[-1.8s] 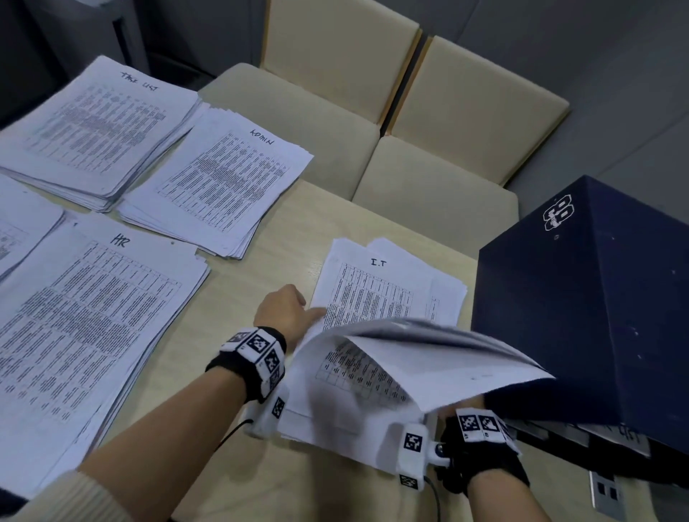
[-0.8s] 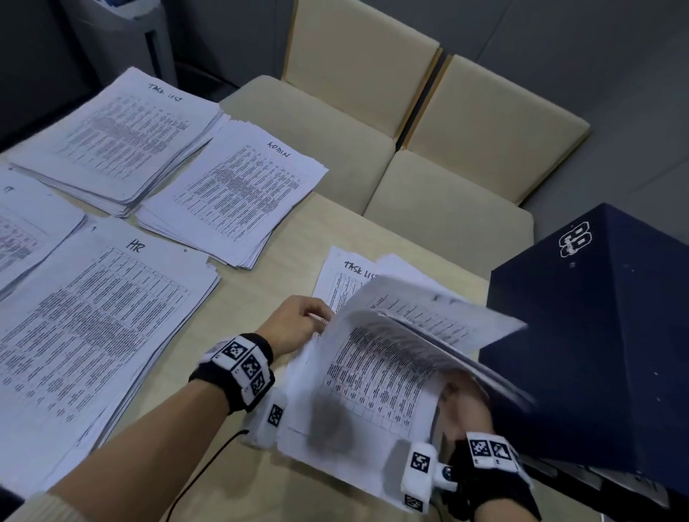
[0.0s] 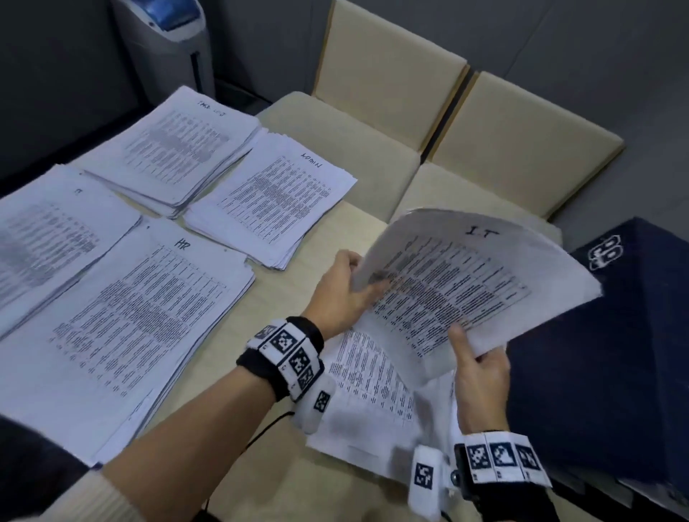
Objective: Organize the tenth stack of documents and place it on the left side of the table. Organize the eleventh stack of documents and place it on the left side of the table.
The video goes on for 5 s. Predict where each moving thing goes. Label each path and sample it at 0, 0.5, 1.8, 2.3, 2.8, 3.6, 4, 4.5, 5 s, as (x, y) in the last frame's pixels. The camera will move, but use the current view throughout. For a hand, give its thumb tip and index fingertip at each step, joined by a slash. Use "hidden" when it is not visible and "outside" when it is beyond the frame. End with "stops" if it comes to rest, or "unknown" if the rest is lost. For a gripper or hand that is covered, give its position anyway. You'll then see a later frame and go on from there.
bunch of printed sheets marked I.T: (450, 293) (301, 258) (17, 252) stops
printed sheet marked Task List: (371, 385) (371, 385) (371, 385) (378, 350) (431, 363) (416, 340) (297, 313) (109, 295) (139, 126)
printed sheet marked HR: (131, 321) (131, 321) (131, 321) (131, 321) (131, 321) (131, 321) (131, 321) (131, 321) (171, 366)
left hand: (390, 282)/(367, 265) (209, 293)/(214, 293) (224, 275)/(220, 270) (335, 332)/(330, 334) (352, 335)/(338, 340) (342, 311)/(346, 316) (234, 281)/(232, 290) (62, 259)/(60, 269) (86, 96)/(87, 104)
right hand: (457, 322)/(459, 320) (318, 300)/(330, 285) (305, 340)/(303, 339) (420, 353)/(440, 358) (455, 383)/(458, 373) (438, 359)/(441, 354) (378, 325)/(373, 327) (356, 360)/(351, 360) (228, 354)/(269, 343)

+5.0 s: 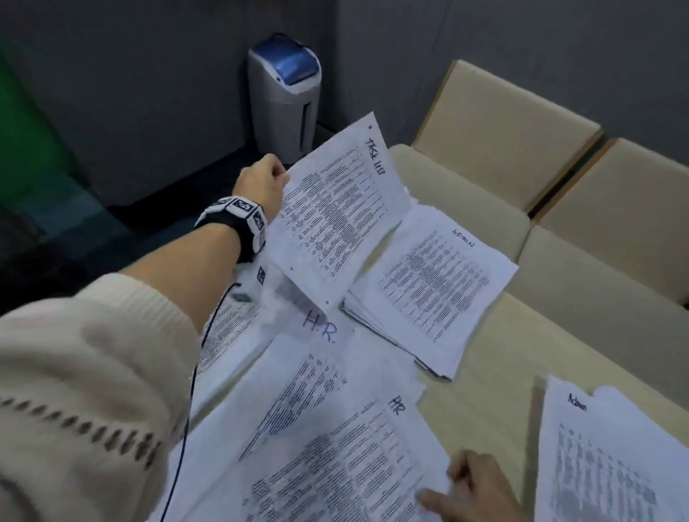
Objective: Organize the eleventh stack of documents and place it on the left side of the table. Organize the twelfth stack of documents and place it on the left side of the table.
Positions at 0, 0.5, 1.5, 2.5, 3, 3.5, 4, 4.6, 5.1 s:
bunch of printed sheets marked Admin: (598, 474) (598, 474) (598, 474) outside outside outside outside outside outside
printed sheet marked HR: (328, 484) (347, 462) (300, 485) (357, 460) stops
left hand: (285, 174)/(283, 181) (318, 188)/(300, 181) (414, 379)/(402, 347) (563, 457)/(553, 473) (589, 502)/(613, 497) (583, 474)/(549, 476) (557, 500)/(573, 488) (590, 520)/outside outside
right hand: (418, 502)/(454, 485) (424, 476)/(462, 462) outside outside outside outside outside outside outside

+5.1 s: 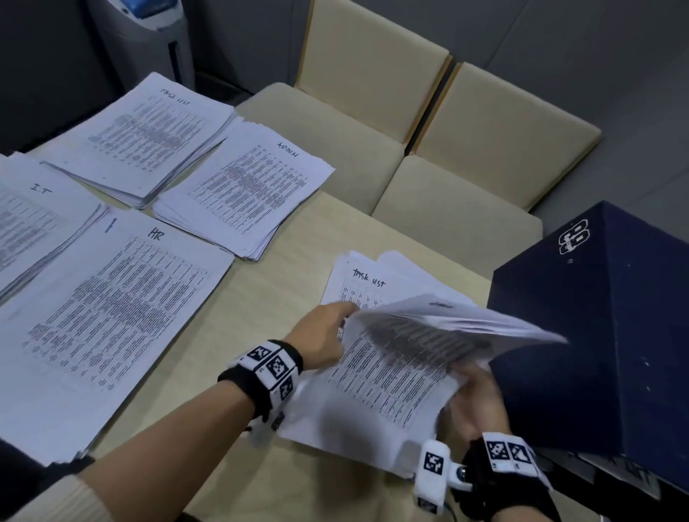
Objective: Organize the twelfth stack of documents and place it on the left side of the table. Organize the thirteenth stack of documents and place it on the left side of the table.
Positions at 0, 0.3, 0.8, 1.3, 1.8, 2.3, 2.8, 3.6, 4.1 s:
bunch of printed sheets marked Admin: (396, 368) (416, 268) (384, 245) (252, 178) (243, 183) stops
bunch of printed sheets marked Task List: (361, 294) (361, 294) (361, 294) (361, 294) (361, 294) (343, 351) (388, 361) (390, 368) (314, 278)
left hand: (340, 338)/(354, 329) (355, 251)/(370, 247) (310, 264)/(311, 265) (198, 172)/(197, 177) (303, 230)/(295, 235) (331, 298)/(322, 306) (341, 289)/(330, 308) (362, 310)/(357, 317) (244, 284)/(232, 296)
right hand: (447, 360)/(451, 351) (465, 301)/(467, 292) (406, 266)/(412, 260) (381, 310)/(388, 309) (395, 334)/(420, 342) (393, 359)/(407, 351) (432, 364)/(431, 367) (436, 368)/(441, 357) (354, 292)/(363, 277)

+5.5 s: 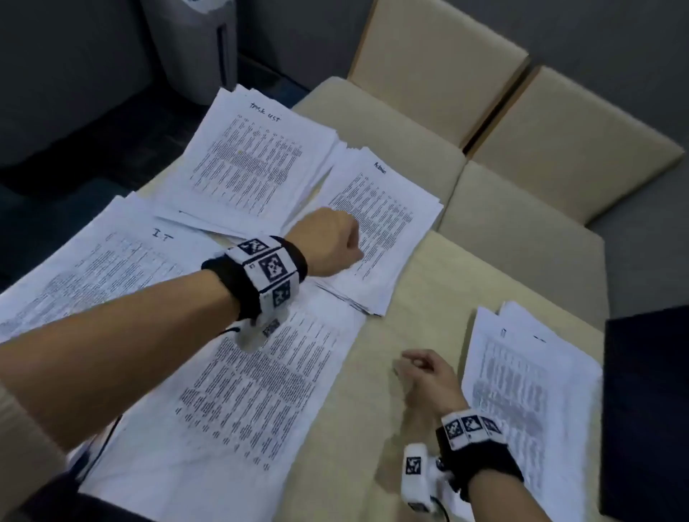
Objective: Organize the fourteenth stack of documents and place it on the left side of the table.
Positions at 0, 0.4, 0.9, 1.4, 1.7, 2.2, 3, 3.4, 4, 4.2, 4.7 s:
bunch of printed sheets marked IT: (510, 400) (510, 400) (489, 417) (528, 427) (514, 437) (518, 444) (503, 444) (495, 448) (508, 456) (504, 451) (506, 433)
left hand: (365, 251)/(355, 252) (470, 381)/(445, 358) (474, 387)/(463, 386) (465, 390)/(460, 382) (497, 394)/(475, 375) (489, 375)/(473, 347) (502, 360)/(497, 384) (473, 372)/(448, 356) (497, 382)/(478, 368) (470, 388)/(476, 377) (478, 364)/(463, 379)
right hand: (399, 364)/(404, 357) (546, 415)/(562, 415) (556, 433)/(561, 455) (591, 472)/(588, 464) (573, 469)/(563, 462) (597, 472)/(603, 473) (578, 464)/(563, 455) (575, 473)/(578, 449) (585, 475)/(583, 472) (579, 473)/(573, 474) (588, 461)/(587, 452)

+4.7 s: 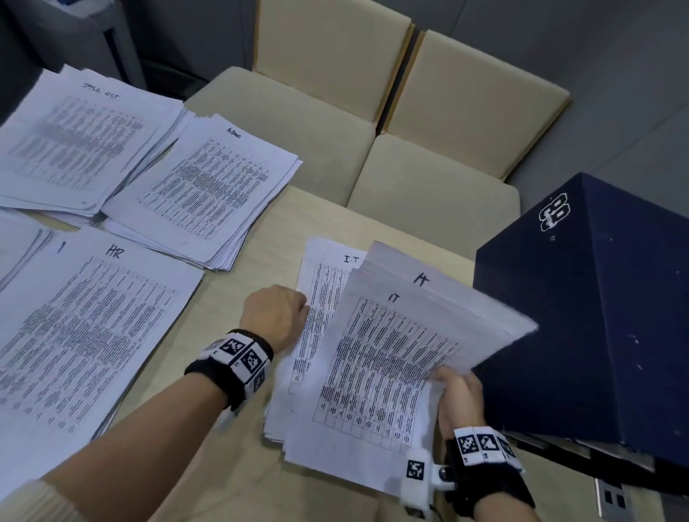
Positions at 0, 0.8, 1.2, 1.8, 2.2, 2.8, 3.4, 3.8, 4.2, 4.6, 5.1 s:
bunch of printed sheets marked IT: (385, 371) (373, 370) (380, 381) (371, 376) (373, 374) (374, 367) (369, 379) (370, 368) (361, 376) (361, 384) (371, 373)
left hand: (309, 296)/(292, 312) (307, 328)/(319, 330) (303, 332)/(287, 333) (292, 319)/(285, 329) (302, 310)/(299, 321) (296, 320)/(277, 336) (308, 331)/(292, 340) (302, 305)/(280, 326) (299, 282)/(335, 324) (294, 329)/(280, 336) (308, 315)/(303, 329)
right hand: (427, 372)/(434, 367) (427, 367)/(424, 358) (432, 378)/(437, 379) (427, 370)/(429, 368) (427, 364)/(434, 363) (429, 366)/(442, 364) (420, 372)/(431, 373) (427, 367)/(439, 365) (412, 367)/(409, 365) (418, 374)/(420, 373) (424, 371)/(431, 372)

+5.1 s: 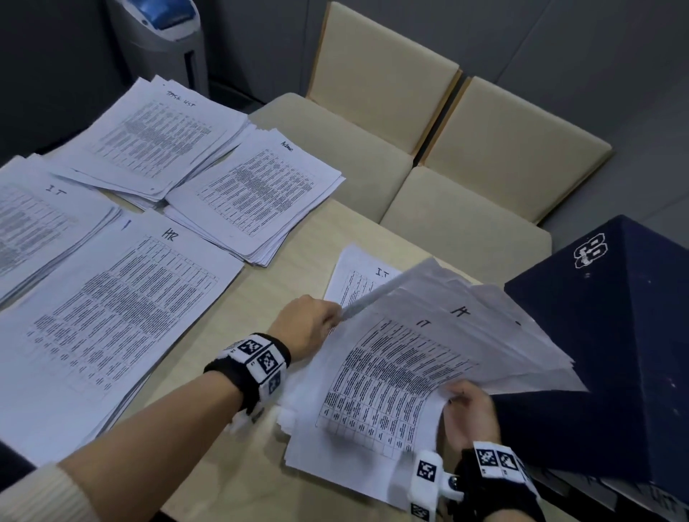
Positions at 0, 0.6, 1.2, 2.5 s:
bunch of printed sheets marked IT: (390, 382) (383, 402) (398, 394) (388, 391)
left hand: (336, 316)/(329, 329) (342, 337)/(323, 332) (368, 329)/(341, 329) (338, 306)/(318, 314)

